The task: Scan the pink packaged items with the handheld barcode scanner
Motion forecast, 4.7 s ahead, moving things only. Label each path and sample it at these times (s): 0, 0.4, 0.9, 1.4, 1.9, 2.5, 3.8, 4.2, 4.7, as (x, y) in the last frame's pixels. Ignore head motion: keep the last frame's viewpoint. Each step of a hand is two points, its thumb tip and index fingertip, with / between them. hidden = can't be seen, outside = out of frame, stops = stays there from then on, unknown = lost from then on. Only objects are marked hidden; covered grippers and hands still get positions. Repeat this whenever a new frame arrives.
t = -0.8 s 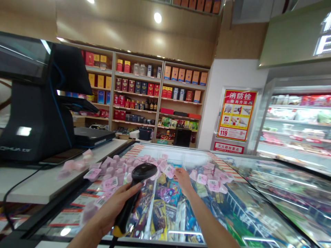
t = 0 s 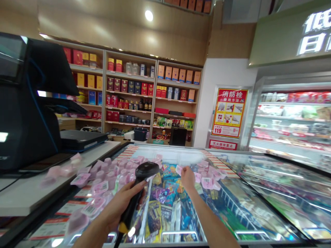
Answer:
black and yellow barcode scanner: (138, 189) (128, 185) (126, 187) (136, 190) (139, 192) (126, 187) (127, 192) (133, 191) (133, 189)
pink jelly cup: hidden (144, 176) (146, 176) (162, 170) (166, 167) (183, 169) hidden hidden hidden
pink jelly cup: hidden hidden hidden hidden hidden (149, 174) (166, 167) (169, 168) (171, 168)
left hand: (147, 182)/(145, 190) (137, 175)/(137, 183) (136, 177)/(133, 187) (145, 181)/(143, 192) (148, 187)/(145, 193) (134, 181)/(133, 188) (137, 184)/(135, 191) (142, 184)/(141, 191) (143, 181)/(142, 189)
right hand: (183, 171)/(182, 171) (189, 172)/(187, 170) (148, 180)/(152, 171) (166, 174)/(166, 165) (168, 172)/(170, 164) (186, 173)/(189, 169) (172, 164)/(170, 167) (174, 165)/(173, 167) (176, 165)/(174, 164)

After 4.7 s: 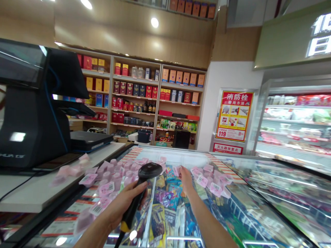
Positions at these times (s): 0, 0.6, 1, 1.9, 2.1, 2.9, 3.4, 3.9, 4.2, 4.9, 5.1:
black and yellow barcode scanner: (139, 190) (132, 188) (123, 191) (134, 194) (133, 191) (129, 190) (124, 190) (135, 197) (130, 194) (122, 193) (118, 193)
pink jelly cup: (176, 171) (195, 170) hidden hidden hidden hidden hidden hidden hidden hidden hidden
pink jelly cup: hidden (160, 168) (158, 168) (167, 170) (178, 171) hidden hidden hidden hidden hidden hidden
pink jelly cup: hidden hidden hidden hidden (161, 167) (161, 167) (161, 168) (169, 170) (174, 172) hidden hidden
left hand: (149, 183)/(148, 191) (142, 180)/(140, 187) (134, 182)/(132, 192) (143, 186)/(142, 193) (143, 184)/(142, 191) (137, 183)/(136, 193) (134, 182)/(133, 193) (145, 188)/(142, 198) (141, 187)/(139, 196) (132, 184)/(130, 194) (129, 183)/(127, 193)
right hand: (180, 168)/(178, 167) (196, 175)/(196, 171) (160, 173)/(162, 169) (171, 173)/(171, 169) (180, 174)/(182, 170) (181, 172)/(182, 165) (166, 172)/(166, 164) (171, 175)/(169, 168) (178, 177)/(177, 170) (188, 179)/(186, 168) (160, 176)/(162, 166)

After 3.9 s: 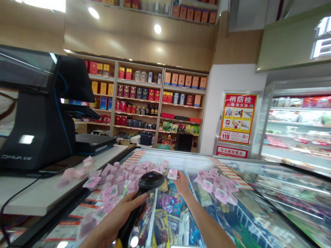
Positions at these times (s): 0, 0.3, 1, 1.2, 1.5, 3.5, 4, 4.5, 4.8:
black and yellow barcode scanner: (139, 202) (134, 199) (126, 198) (122, 198) (121, 199) hidden (123, 198) (129, 205) (140, 201)
pink jelly cup: hidden hidden hidden hidden hidden hidden (159, 173) (171, 170) (176, 174)
left hand: (149, 192)/(146, 204) (145, 191)/(144, 201) (136, 189)/(134, 198) (134, 188)/(131, 198) (134, 189)/(130, 200) unknown
right hand: (174, 179)/(172, 172) (181, 181)/(180, 174) (192, 184)/(190, 172) (163, 180)/(165, 169) (156, 178)/(156, 172) (159, 161)/(159, 161) (158, 176)/(157, 171) (172, 175)/(172, 167) (179, 180)/(178, 170)

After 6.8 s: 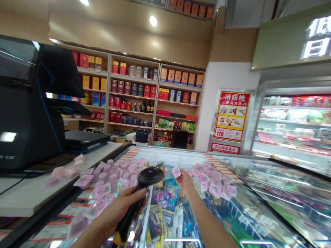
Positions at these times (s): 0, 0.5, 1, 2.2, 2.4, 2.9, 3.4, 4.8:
black and yellow barcode scanner: (138, 197) (130, 195) (121, 196) (131, 197) (129, 197) (112, 203) (114, 204) (137, 197)
pink jelly cup: hidden hidden hidden (177, 172) (182, 176) hidden hidden hidden
pink jelly cup: hidden hidden hidden hidden hidden hidden (150, 188) (182, 172)
left hand: (149, 189)/(146, 196) (141, 184)/(138, 193) (133, 186)/(132, 194) (142, 188)/(140, 198) (140, 188)/(137, 197) (124, 194)/(122, 202) (126, 194)/(125, 202) (148, 187)/(145, 197)
right hand: (181, 170)/(178, 171) (186, 177)/(185, 172) (153, 184)/(151, 172) (179, 172)/(179, 167) (183, 178)/(182, 171) (167, 181)/(168, 172) (151, 193)/(149, 186) (179, 171)/(179, 168)

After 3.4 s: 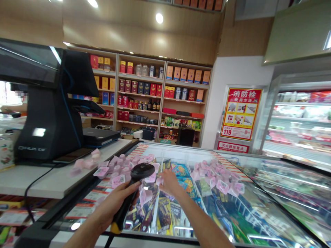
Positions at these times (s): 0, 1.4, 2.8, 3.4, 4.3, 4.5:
black and yellow barcode scanner: (131, 191) (151, 185) (147, 190) (148, 186) (128, 188) (132, 188)
pink jelly cup: (159, 181) (189, 168) hidden hidden hidden hidden
pink jelly cup: hidden hidden hidden hidden (151, 177) (158, 172)
left hand: (141, 183)/(140, 190) (160, 177)/(158, 186) (156, 181)/(153, 190) (157, 178)/(156, 186) (139, 180)/(137, 187) (142, 180)/(141, 188)
right hand: (160, 185)/(158, 179) (187, 167)/(186, 163) (180, 175)/(179, 166) (187, 175)/(186, 167) (155, 175)/(153, 174) (163, 170)/(161, 170)

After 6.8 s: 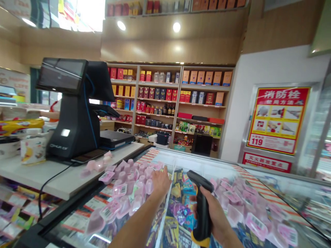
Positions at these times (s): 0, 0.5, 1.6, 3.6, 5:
black and yellow barcode scanner: (202, 203) (202, 205) (254, 219) (229, 216) (238, 210)
pink jelly cup: hidden (169, 177) (209, 191) stops
left hand: (169, 178)/(165, 170) (167, 181)/(168, 173) (196, 193)/(197, 180) (189, 195)/(191, 182) (182, 180)/(179, 178)
right hand: (201, 187)/(196, 189) (199, 189)/(192, 198) (248, 200)/(244, 204) (226, 199)/(221, 204) (235, 192)/(231, 197)

